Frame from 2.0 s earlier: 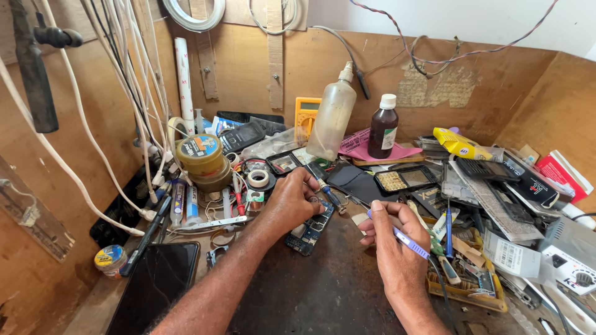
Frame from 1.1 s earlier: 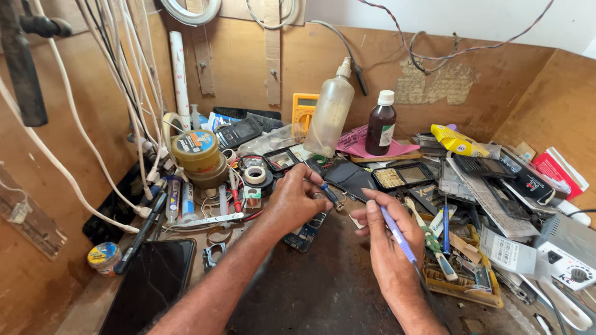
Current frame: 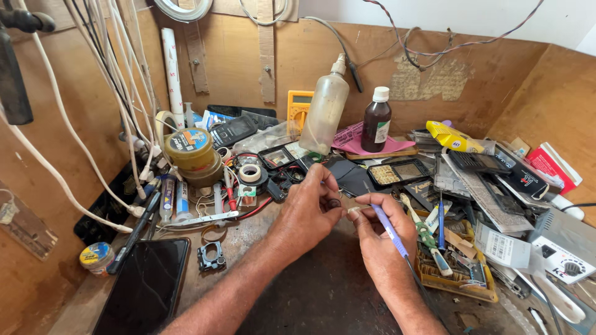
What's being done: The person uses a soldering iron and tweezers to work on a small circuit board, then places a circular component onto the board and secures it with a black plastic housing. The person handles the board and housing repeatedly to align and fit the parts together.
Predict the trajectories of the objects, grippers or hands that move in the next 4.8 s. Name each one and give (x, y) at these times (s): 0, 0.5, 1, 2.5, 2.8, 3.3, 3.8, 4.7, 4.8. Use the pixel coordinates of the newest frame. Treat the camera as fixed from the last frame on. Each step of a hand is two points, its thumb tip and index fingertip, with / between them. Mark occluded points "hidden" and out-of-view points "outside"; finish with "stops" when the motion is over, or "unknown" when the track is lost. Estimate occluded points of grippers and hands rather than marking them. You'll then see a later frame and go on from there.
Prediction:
purple-handled soldering iron: (386, 225) (387, 225) (387, 224) (373, 228) stops
left hand: (342, 206)/(329, 186) (312, 200)/(300, 183) (315, 201)/(303, 182) (316, 206)/(308, 184) stops
right hand: (353, 213)/(359, 200) (352, 212)/(359, 200) (355, 210)/(360, 200) (346, 217)/(348, 217) (345, 219)/(346, 218) stops

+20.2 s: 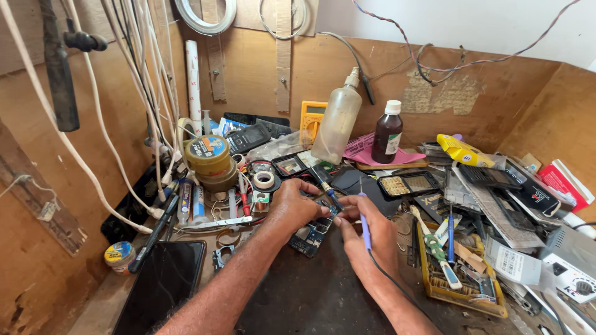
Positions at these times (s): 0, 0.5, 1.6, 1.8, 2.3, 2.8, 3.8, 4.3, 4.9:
purple-handled soldering iron: (365, 228) (355, 222) (358, 222) (359, 222) (364, 220) (365, 219) (368, 219) (375, 221) (367, 225)
left hand: (327, 213)/(314, 195) (323, 210)/(313, 195) (329, 209)/(316, 197) (322, 206)/(320, 195) (329, 211)/(333, 188) (329, 210)/(327, 185) (323, 211)/(324, 188) (323, 211)/(323, 191) (327, 210)/(314, 190)
right hand: (337, 221)/(340, 203) (329, 214)/(331, 199) (334, 214)/(342, 210) (335, 213)/(343, 209) (339, 208)/(348, 207) (338, 210)/(348, 208) (344, 207)/(354, 206) (352, 199)/(361, 201) (343, 214)/(349, 203)

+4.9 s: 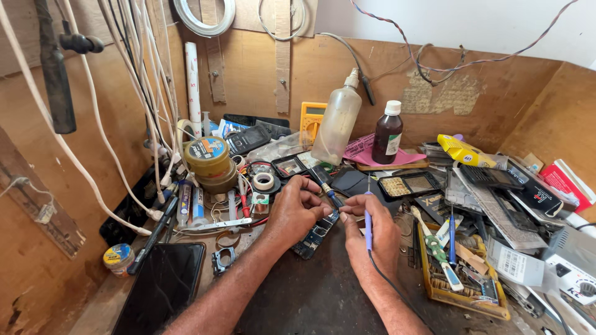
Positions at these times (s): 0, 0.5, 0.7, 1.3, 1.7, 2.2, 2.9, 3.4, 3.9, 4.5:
purple-handled soldering iron: (368, 226) (357, 226) (360, 225) (364, 223) (372, 222) (373, 221) (374, 221) (351, 217) (392, 222) (390, 240)
left hand: (328, 211)/(315, 191) (328, 210)/(315, 191) (329, 212)/(315, 192) (331, 213)/(316, 191) (325, 210)/(320, 191) (325, 211)/(321, 194) (326, 208)/(328, 197) (321, 207)/(319, 195) (323, 213)/(320, 202) (324, 212)/(315, 200)
right hand: (344, 215)/(350, 204) (337, 218)/(342, 206) (337, 215)/(345, 207) (340, 215)/(350, 211) (347, 207)/(358, 207) (349, 206)/(358, 205) (351, 205)/(359, 205) (344, 211)/(348, 194) (387, 200)/(370, 190) (369, 216)/(362, 204)

